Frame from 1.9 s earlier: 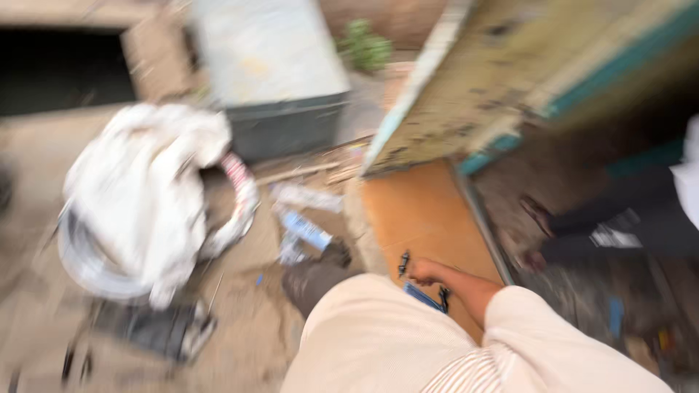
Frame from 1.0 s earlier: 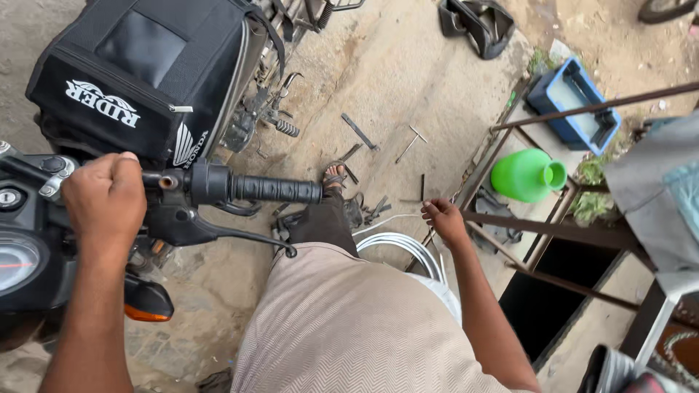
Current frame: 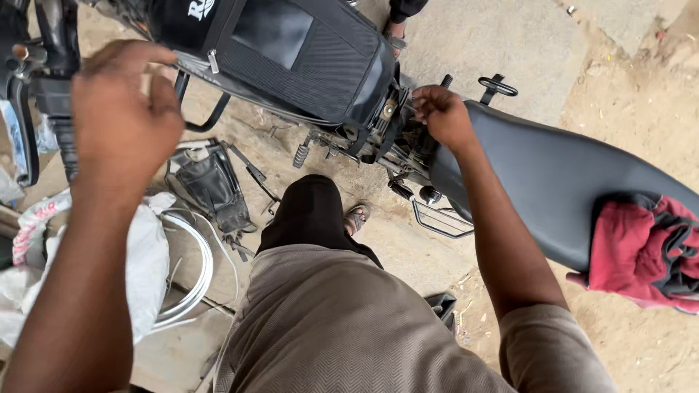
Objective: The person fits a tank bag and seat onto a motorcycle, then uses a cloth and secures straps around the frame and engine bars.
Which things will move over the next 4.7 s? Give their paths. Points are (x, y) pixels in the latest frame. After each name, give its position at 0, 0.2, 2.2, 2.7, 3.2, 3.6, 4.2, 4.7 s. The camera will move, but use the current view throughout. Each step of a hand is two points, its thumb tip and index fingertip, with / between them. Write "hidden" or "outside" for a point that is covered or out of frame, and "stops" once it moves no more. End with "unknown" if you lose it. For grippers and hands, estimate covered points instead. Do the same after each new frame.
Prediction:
black tank bag: (278, 52) (278, 52) (361, 117) (361, 103) (331, 120) (334, 122) (263, 49) (263, 49)
black webbing strap: hidden hidden hidden (440, 75) hidden hidden hidden (418, 101)
left hand: (149, 82)/(154, 67) (239, 98)/(219, 79) (377, 126)/(370, 124) (383, 134)/(381, 125) (357, 138)/(361, 145) (378, 154)/(366, 150) (417, 112)/(404, 102) (413, 108)/(415, 109)
right hand: (426, 107)/(413, 98) (391, 40)/(379, 24) unknown

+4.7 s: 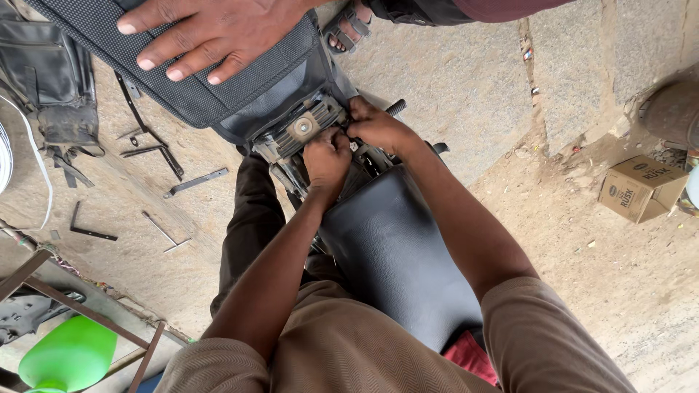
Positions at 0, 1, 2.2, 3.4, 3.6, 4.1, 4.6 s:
black webbing strap: (347, 127) (333, 128) (348, 143) (330, 95) (328, 90) stops
left hand: (338, 134)/(340, 135) (345, 91)/(345, 85) (347, 148)/(349, 140) (329, 103)/(327, 103) (326, 103)/(323, 107) (325, 103)/(324, 104) (327, 102)/(327, 101)
right hand: (351, 131)/(347, 107) (335, 153)/(343, 157) (357, 139)/(351, 153) (339, 100)/(332, 89) (332, 99)/(328, 78) (324, 101)/(323, 89) (332, 100)/(327, 85)

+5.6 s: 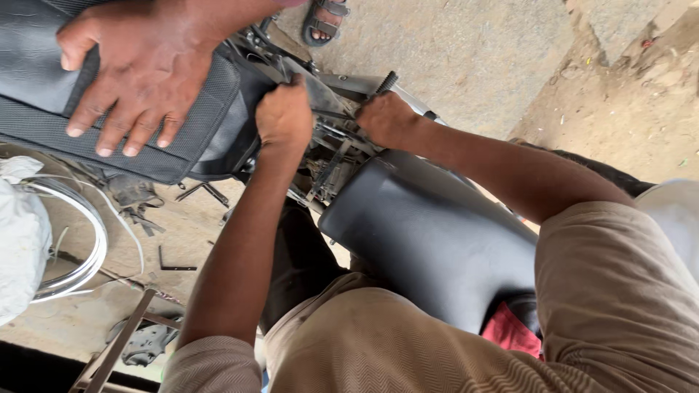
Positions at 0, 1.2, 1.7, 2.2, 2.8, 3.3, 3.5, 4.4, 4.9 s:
black webbing strap: (333, 115) (362, 98) (289, 107) (295, 105) (333, 118) (342, 113) (306, 169) hidden hidden
black webbing strap: hidden hidden hidden hidden hidden hidden hidden (259, 180) (282, 184)
left hand: (298, 98)/(296, 91) (337, 112)/(334, 117) (290, 118)/(285, 119) (294, 119)/(285, 116) (308, 131)/(304, 105) (309, 150)/(312, 120) (280, 194)/(280, 179) (261, 193)/(248, 178) (288, 190)/(278, 170)
right hand: (382, 127)/(380, 122) (373, 85)/(368, 90) (303, 100)/(296, 96) (300, 126)/(299, 109) (372, 120)/(371, 119) (374, 118)/(371, 105) (341, 159)/(339, 156) (337, 154)/(346, 112) (296, 183)/(290, 170)

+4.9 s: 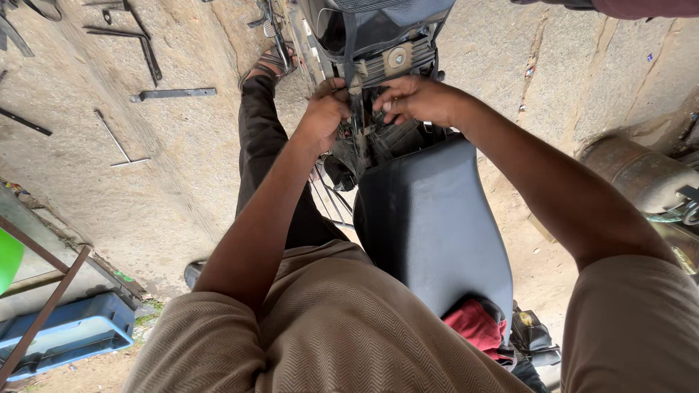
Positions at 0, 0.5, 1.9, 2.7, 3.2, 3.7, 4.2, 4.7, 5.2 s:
black webbing strap: (352, 96) (353, 86) (361, 86) (356, 99) (319, 86) (321, 87) (312, 83) (358, 93) (356, 90)
left hand: (348, 106)/(347, 79) (341, 109)/(350, 81) (348, 56)/(332, 67) (335, 97)/(340, 93) (280, 82)/(283, 83) (265, 97)/(260, 76) (348, 110)/(354, 75) (352, 126)/(354, 78) (346, 124)/(352, 76)
right hand: (384, 104)/(372, 88) (374, 98)/(376, 107) (418, 76)/(409, 85) (430, 91)/(426, 86) (367, 92)/(362, 95) (347, 86)/(354, 108) (365, 99)/(366, 99) (370, 100)/(369, 102) (375, 88)/(372, 87)

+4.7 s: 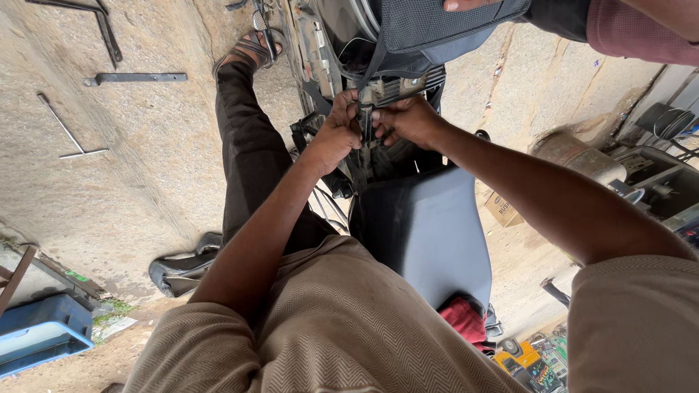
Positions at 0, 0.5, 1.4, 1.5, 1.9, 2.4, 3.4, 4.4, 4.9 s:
black webbing strap: (364, 109) (362, 107) (367, 147) (378, 124) (343, 116) (330, 100) hidden hidden hidden
left hand: (359, 144)/(361, 95) (352, 140)/(357, 92) (362, 124)/(373, 109) (355, 119)/(368, 110) (331, 118)/(354, 111) (299, 79)/(301, 78) (366, 126)/(374, 117) (363, 144)/(377, 120) (346, 126)/(357, 108)
right hand: (374, 116)/(372, 117) (381, 107)/(378, 105) (372, 133)/(372, 143) (388, 119)/(382, 118) (367, 120)/(368, 105) (378, 108)/(378, 105) (344, 100)/(342, 99) (346, 106)/(346, 98) (336, 112)/(344, 108)

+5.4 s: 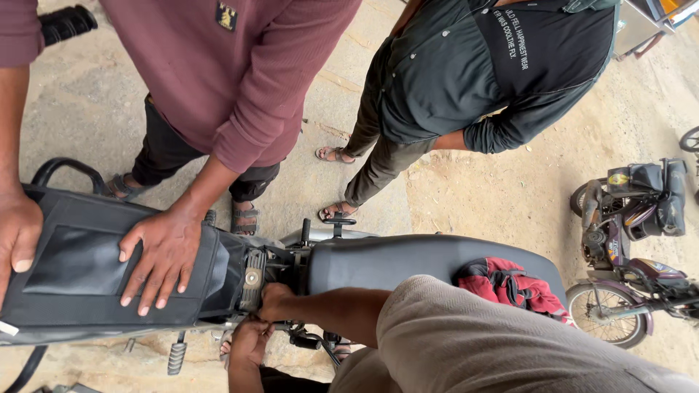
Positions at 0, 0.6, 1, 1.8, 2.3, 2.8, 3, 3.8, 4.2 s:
black webbing strap: hidden (243, 344) (253, 324) (264, 312) (247, 333) (249, 326) (261, 313) (261, 312) (259, 327)
left hand: (267, 316)/(267, 302) (258, 322)/(249, 313) (253, 340)/(238, 328) (270, 322)/(254, 312) (275, 321)/(250, 315) (277, 324)/(252, 314) (276, 328)/(247, 316) (276, 328)/(251, 311) (261, 328)/(251, 319)
right hand: (258, 316)/(266, 308) (256, 318)/(269, 309) (259, 319)/(274, 312) (272, 303)/(272, 303) (273, 301)/(272, 298) (275, 295)/(269, 291) (274, 294)/(277, 295) (266, 304)/(277, 301) (264, 333)/(279, 322)

